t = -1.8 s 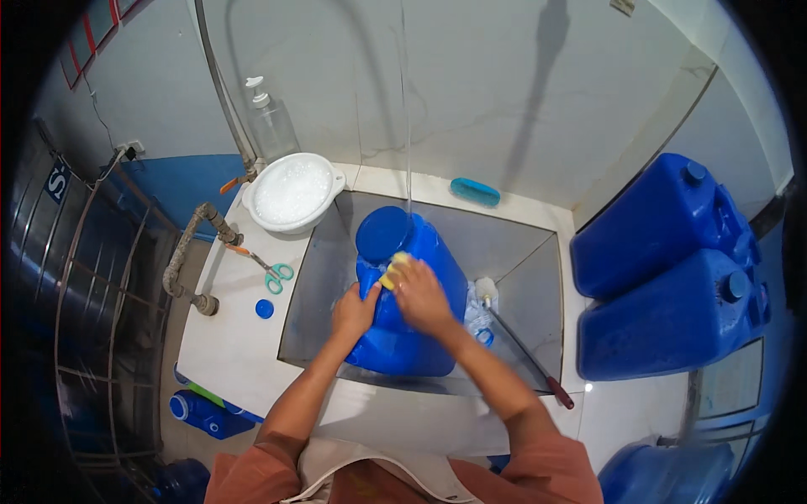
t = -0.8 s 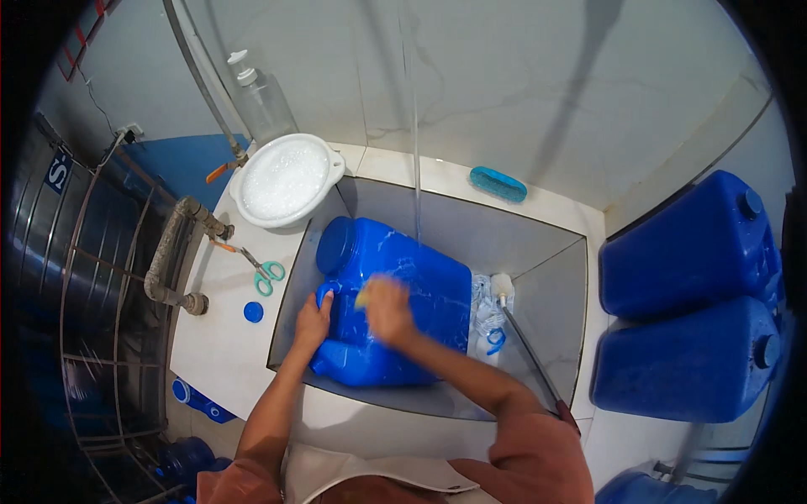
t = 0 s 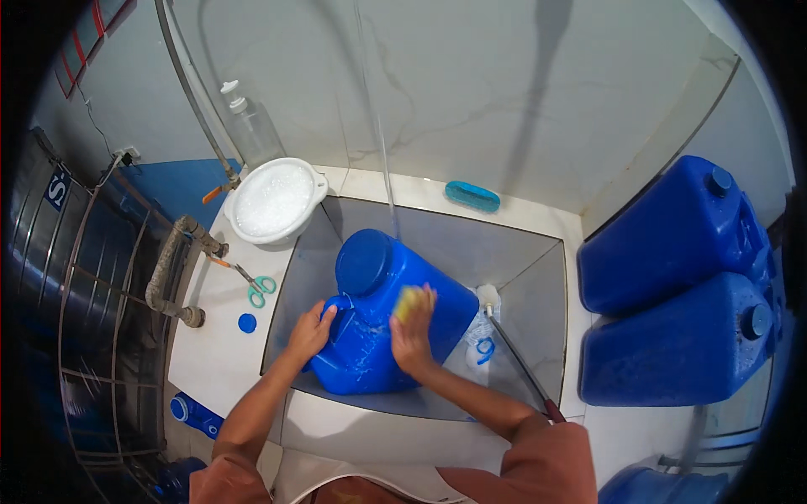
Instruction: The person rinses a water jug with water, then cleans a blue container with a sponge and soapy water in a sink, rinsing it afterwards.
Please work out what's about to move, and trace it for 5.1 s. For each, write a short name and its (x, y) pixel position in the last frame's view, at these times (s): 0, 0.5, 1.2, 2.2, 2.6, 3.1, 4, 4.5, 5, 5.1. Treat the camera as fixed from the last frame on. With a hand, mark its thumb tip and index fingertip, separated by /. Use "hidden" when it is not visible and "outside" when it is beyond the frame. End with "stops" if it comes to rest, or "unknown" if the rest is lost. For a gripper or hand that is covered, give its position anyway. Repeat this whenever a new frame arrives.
blue plastic jerrycan: (391, 321) (440, 351) (431, 349) (383, 320) (375, 313) (373, 317) (383, 316) (382, 324) (369, 329) (374, 329)
yellow sponge: (407, 302) (467, 283) (459, 261) (361, 277) (353, 325) (329, 286) (375, 290) (344, 287) (280, 203) (280, 203)
left hand: (333, 307)/(328, 313) (420, 338)/(407, 317) (422, 296)/(408, 281) (315, 274)/(317, 286) (317, 273)/(317, 288) (323, 269)/(319, 284) (318, 268)/(314, 279) (324, 270)/(316, 276) (368, 255)/(360, 247) (385, 251)/(377, 235)
right hand: (408, 304)/(423, 282) (479, 281)/(467, 281) (445, 270)/(452, 258) (374, 288)/(379, 273) (362, 330)/(372, 305) (336, 293)/(335, 289) (391, 300)/(390, 293) (348, 297)/(342, 278) (394, 194)/(392, 200) (400, 196)/(397, 202)

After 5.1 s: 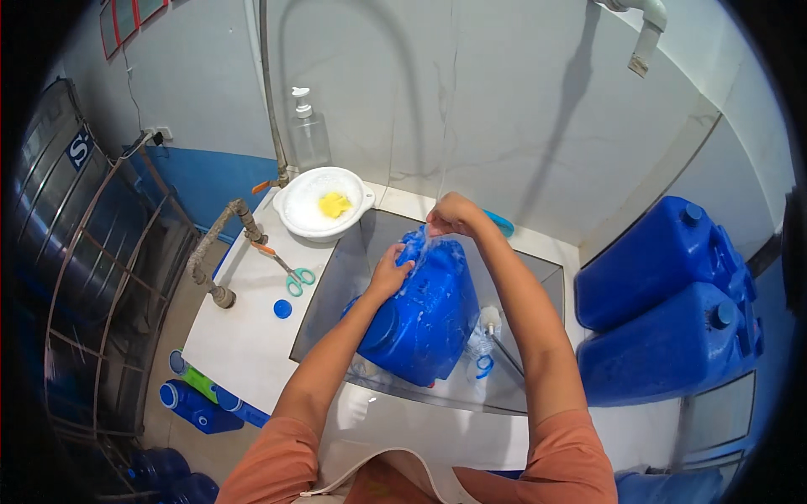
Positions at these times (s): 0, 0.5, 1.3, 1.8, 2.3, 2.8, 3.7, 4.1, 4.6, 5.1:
blue plastic jerrycan: (420, 309) (437, 314) (417, 317) (433, 306) (384, 357) (384, 357) (380, 354) (412, 358) (455, 370) (465, 372)
small blue screw cap: (282, 309) (282, 309) (282, 309) (282, 309) (282, 309) (310, 285) (364, 239) (344, 339) (390, 358) (400, 356)
large round blue lid: (376, 325) (376, 325) (376, 325) (376, 325) (376, 325) (376, 325) (376, 325) (376, 325) (511, 382) (523, 390)
left hand: (412, 262)/(404, 248) (429, 261)/(413, 256) (394, 286)/(389, 276) (447, 265)/(446, 247) (442, 341)/(456, 327) (295, 307)/(286, 298) (367, 243)/(370, 242) (355, 345)/(348, 337) (396, 370)/(393, 352) (406, 366)/(393, 353)
right hand: (433, 215)/(430, 220) (430, 208)/(426, 214) (433, 217)/(427, 222) (427, 205)/(424, 209) (428, 232)/(423, 235) (427, 217)/(423, 223) (352, 340)/(363, 331) (430, 377)/(424, 358) (484, 362)/(526, 349) (499, 393)/(513, 358)

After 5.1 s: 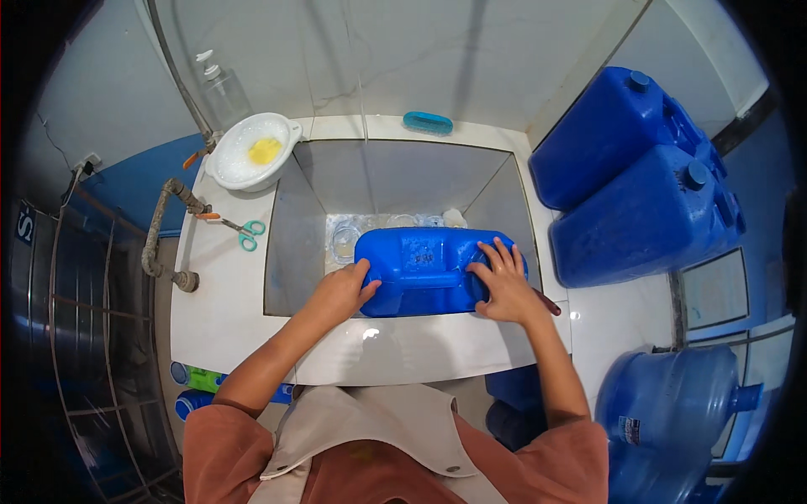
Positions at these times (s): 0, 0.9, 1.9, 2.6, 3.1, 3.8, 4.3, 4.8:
blue plastic jerrycan: (435, 271) (426, 267) (426, 267) (426, 267) (430, 261) (371, 234) stops
large round blue lid: (499, 275) (388, 180) (363, 145) (373, 141) (531, 311) (515, 334) (504, 350) (504, 350)
left hand: (377, 284)/(361, 274) (391, 225)/(395, 207) (353, 127)/(336, 118) (353, 118)/(359, 129) (423, 277)/(422, 257) (347, 215)/(340, 221) (343, 212)/(332, 205) (344, 210)/(331, 217)
right hand: (480, 289)/(484, 250) (421, 161)/(397, 161) (365, 160)/(363, 149) (392, 165)/(386, 147) (508, 322)/(519, 320) (364, 135)/(359, 141) (358, 128)/(354, 135) (371, 139)/(370, 146)

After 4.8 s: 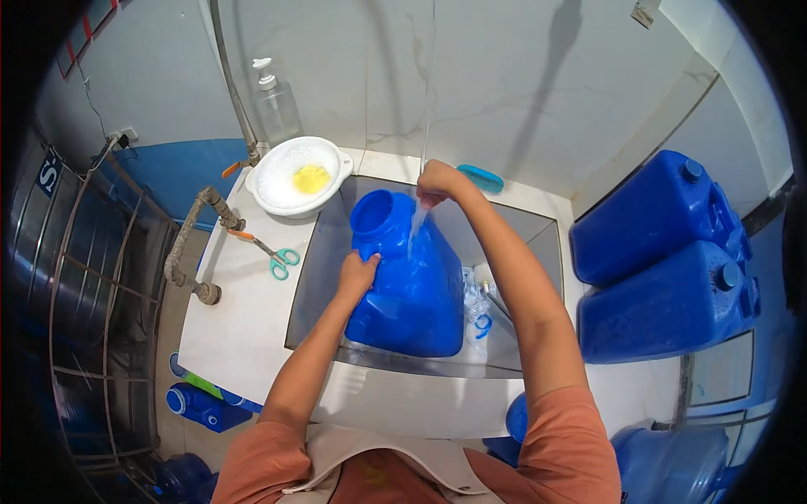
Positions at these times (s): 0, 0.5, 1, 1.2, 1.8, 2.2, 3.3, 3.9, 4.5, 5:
blue plastic jerrycan: (406, 280) (415, 276) (427, 285) (399, 274) (300, 193) (283, 194) (331, 262) (297, 200) (447, 239) (512, 240)
left hand: (379, 255)/(364, 257) (413, 235)/(396, 221) (382, 260)/(390, 266) (329, 284)/(345, 291) (210, 310)/(244, 293) (193, 319)/(226, 300) (230, 344)/(258, 333) (202, 319)/(231, 302) (234, 221)/(265, 139) (565, 133)/(523, 75)
right hand: (419, 188)/(417, 194) (406, 169)/(401, 176) (419, 252)/(420, 222) (409, 198)/(407, 164) (384, 30)/(407, 27) (381, 45)/(410, 45) (385, 97)/(407, 92) (378, 60)/(406, 60) (507, 228)/(491, 224) (539, 266)/(526, 252)

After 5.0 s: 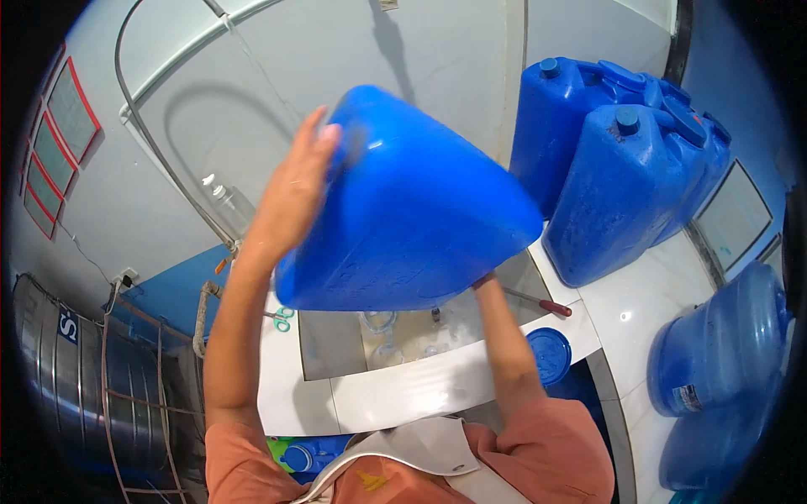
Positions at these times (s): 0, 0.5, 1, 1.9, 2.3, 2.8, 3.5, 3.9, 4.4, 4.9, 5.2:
blue plastic jerrycan: (403, 212) (406, 280) (407, 309) (409, 309) (403, 302) (383, 303) (398, 279) (401, 285) (340, 251) (312, 268) (372, 199)
left hand: (328, 134)/(323, 113) (393, 280)/(383, 269) (384, 325)/(381, 315) (397, 379)/(393, 385) (397, 344)/(394, 348) (378, 304)/(366, 298) (373, 247)/(368, 256) (363, 293)/(371, 292) (324, 345)/(344, 337) (266, 370)/(291, 360) (213, 312)/(228, 303)
right hand: (484, 229)/(470, 223) (412, 263)/(423, 226) (430, 311)/(439, 337) (423, 289)/(428, 292) (414, 277)/(414, 283) (374, 242)/(374, 249) (356, 206)/(358, 210) (384, 266)/(369, 243) (297, 152)/(303, 137) (318, 142)/(330, 136) (448, 171)/(436, 172)

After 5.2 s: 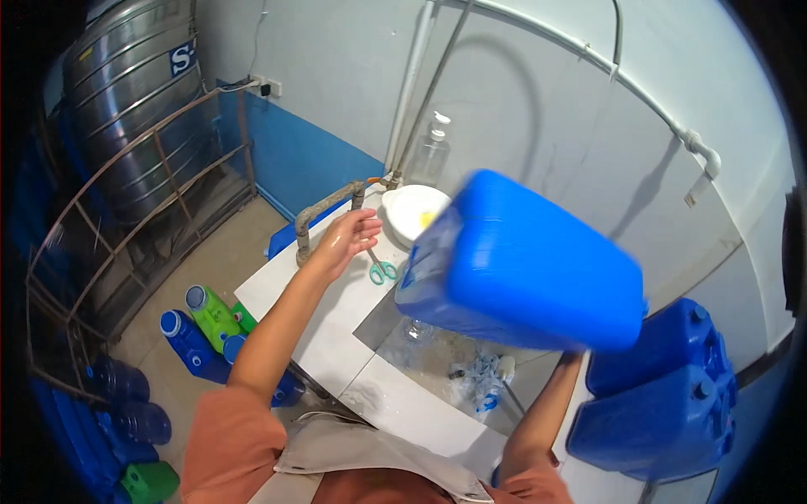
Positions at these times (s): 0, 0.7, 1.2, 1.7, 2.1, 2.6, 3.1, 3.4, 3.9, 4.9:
blue plastic jerrycan: (523, 267) (569, 334) (577, 350) (574, 350) (568, 343) (595, 301) (587, 298) (538, 322) (495, 344) (467, 287)
orange valve lever: (369, 223) (364, 208) (366, 203) (365, 204) (367, 211) (365, 232) (365, 232) (365, 232) (365, 232) hidden
left hand: (359, 213)/(373, 220) (362, 196)/(362, 197) (372, 208)/(360, 194) (373, 209)/(357, 194) (374, 220)/(361, 198) (410, 193)/(417, 182) (444, 248)/(444, 234) (433, 226)/(431, 202) (496, 330)/(498, 319) (399, 264)/(400, 256)
right hand: (585, 307)/(577, 299) (524, 364)/(521, 358) (524, 367)/(522, 361) (524, 368)/(524, 361) (523, 367)/(523, 361) (539, 343)/(537, 333) (549, 354)/(553, 341) (598, 372)/(595, 358) (508, 316)/(512, 306) (539, 286)/(543, 276)

